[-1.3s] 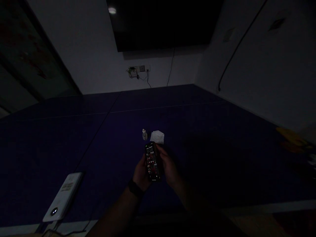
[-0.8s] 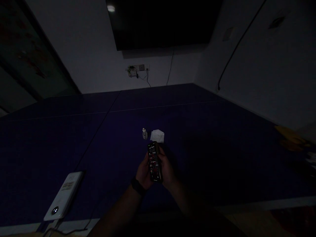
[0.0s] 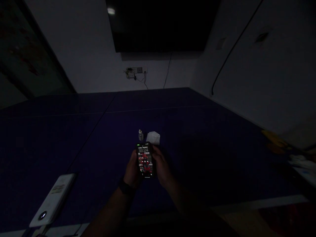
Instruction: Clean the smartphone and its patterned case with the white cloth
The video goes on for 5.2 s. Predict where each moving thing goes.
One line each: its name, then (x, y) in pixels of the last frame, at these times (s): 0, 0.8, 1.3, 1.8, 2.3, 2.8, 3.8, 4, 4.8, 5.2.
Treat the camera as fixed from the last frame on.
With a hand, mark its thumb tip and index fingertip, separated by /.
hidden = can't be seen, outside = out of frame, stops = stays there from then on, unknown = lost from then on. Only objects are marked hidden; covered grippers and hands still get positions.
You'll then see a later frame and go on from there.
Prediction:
blue smartphone: (145, 161) (148, 156) (150, 161) (149, 170) (150, 174) (150, 177) (155, 174) (157, 176) (159, 168) (154, 161)
patterned phone case: (145, 162) (148, 155) (150, 160) (148, 171) (150, 174) (149, 178) (154, 173) (156, 174) (153, 165) (148, 162)
left hand: (137, 152)/(143, 150) (143, 155)/(146, 153) (148, 161)/(150, 161) (150, 172)/(149, 172) (150, 176)/(150, 175) (150, 179)/(150, 182) (153, 173)/(151, 181) (155, 173)/(153, 180) (156, 174)/(154, 162) (154, 180)/(153, 152)
right hand: (152, 153)/(149, 145) (154, 155)/(152, 150) (153, 161)/(148, 161) (155, 172)/(149, 173) (157, 175)/(149, 176) (158, 178)/(149, 180) (146, 193)/(157, 173) (151, 185)/(159, 173) (150, 179)/(158, 163) (150, 172)/(156, 152)

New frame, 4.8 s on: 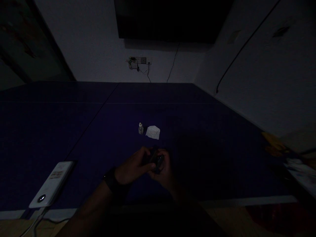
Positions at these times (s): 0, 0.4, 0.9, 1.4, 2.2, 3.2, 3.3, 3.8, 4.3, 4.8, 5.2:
blue smartphone: (157, 162) (152, 154) (156, 154) (157, 155) (158, 156) stops
patterned phone case: (152, 159) (146, 155) (143, 153) (132, 152) (132, 153) (134, 158) stops
white dropper cap: (140, 124) (140, 124) (140, 124) (140, 124) (140, 124) (140, 124) (140, 124) (140, 124) (140, 125) (141, 124) (142, 114)
left hand: (155, 168)/(152, 155) (151, 172)/(152, 146) (149, 164)/(145, 144) (139, 150)/(128, 153) (142, 150)/(130, 150) (137, 148)/(134, 142) (139, 148)/(136, 143) (137, 130)/(136, 127) (143, 129)/(142, 126) (143, 124)/(142, 124) (144, 114)/(143, 115)
right hand: (148, 171)/(157, 157) (149, 165)/(156, 146) (159, 158)/(159, 142) unknown

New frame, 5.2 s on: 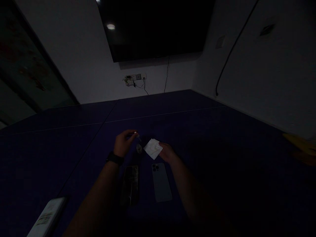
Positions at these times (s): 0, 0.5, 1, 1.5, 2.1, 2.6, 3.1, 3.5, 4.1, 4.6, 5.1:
white dropper cap: (136, 134) (150, 135) (151, 134) (146, 138) (148, 144) (141, 140) (134, 136) (137, 140) (138, 144) stops
left hand: (138, 134)/(138, 133) (150, 133)/(151, 134) (151, 133)/(151, 133) (146, 136)/(146, 137) (150, 144)/(149, 145) (152, 140)/(151, 142) (133, 133)/(132, 135) (137, 139)/(136, 140) (139, 144)/(138, 144) (136, 153)/(129, 148) (139, 177)/(128, 168)

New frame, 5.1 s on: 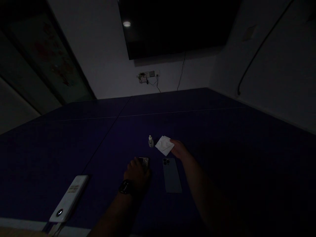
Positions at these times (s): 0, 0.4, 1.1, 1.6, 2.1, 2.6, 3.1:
patterned phone case: (141, 169) (139, 160) (146, 160) (147, 160) (146, 161) (146, 162) hidden
white cloth: (164, 145) (173, 141) (169, 141) (157, 147) (153, 149) stops
left hand: (150, 168)/(140, 159) (137, 150)/(145, 146) (145, 148)/(154, 149) (148, 151)/(154, 152) (148, 154)/(149, 153) (148, 153)/(148, 153) unknown
right hand: (168, 138)/(166, 139) (175, 137)/(173, 137) (172, 146)/(172, 140) (158, 148)/(154, 146) (151, 157)/(146, 151) stops

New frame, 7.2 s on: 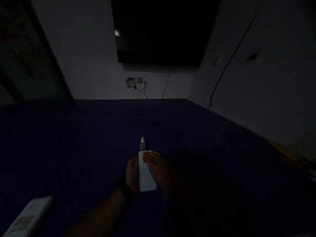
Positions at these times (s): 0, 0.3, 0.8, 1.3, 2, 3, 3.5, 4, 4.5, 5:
white cloth: (148, 155) (145, 161) (146, 156) (146, 155) (143, 158) (143, 162) stops
left hand: (141, 156)/(144, 157) (139, 157)/(142, 158) (141, 157)/(142, 157) (141, 157)/(142, 158) (142, 157)/(143, 156) (137, 155)/(145, 156) (136, 155)/(145, 155) stops
right hand: (148, 165)/(140, 159) (142, 173)/(135, 166) (145, 166)/(138, 160) (144, 166)/(138, 159) (145, 167)/(136, 157) (143, 172)/(134, 168) (144, 172)/(135, 168) (144, 174)/(135, 173) (143, 177)/(136, 176) (145, 177)/(136, 176)

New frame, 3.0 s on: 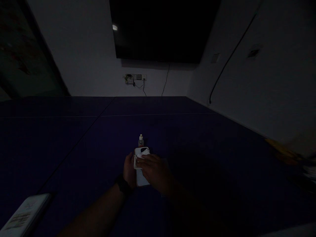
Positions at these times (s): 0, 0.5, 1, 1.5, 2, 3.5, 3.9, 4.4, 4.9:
right hand: (141, 169)/(133, 165) (142, 169)/(134, 165) (142, 171)/(133, 170) (142, 173)/(134, 173) (144, 174)/(134, 173) (147, 170)/(138, 169) (146, 174)/(138, 173) (146, 172)/(138, 171) (145, 170)/(137, 169)

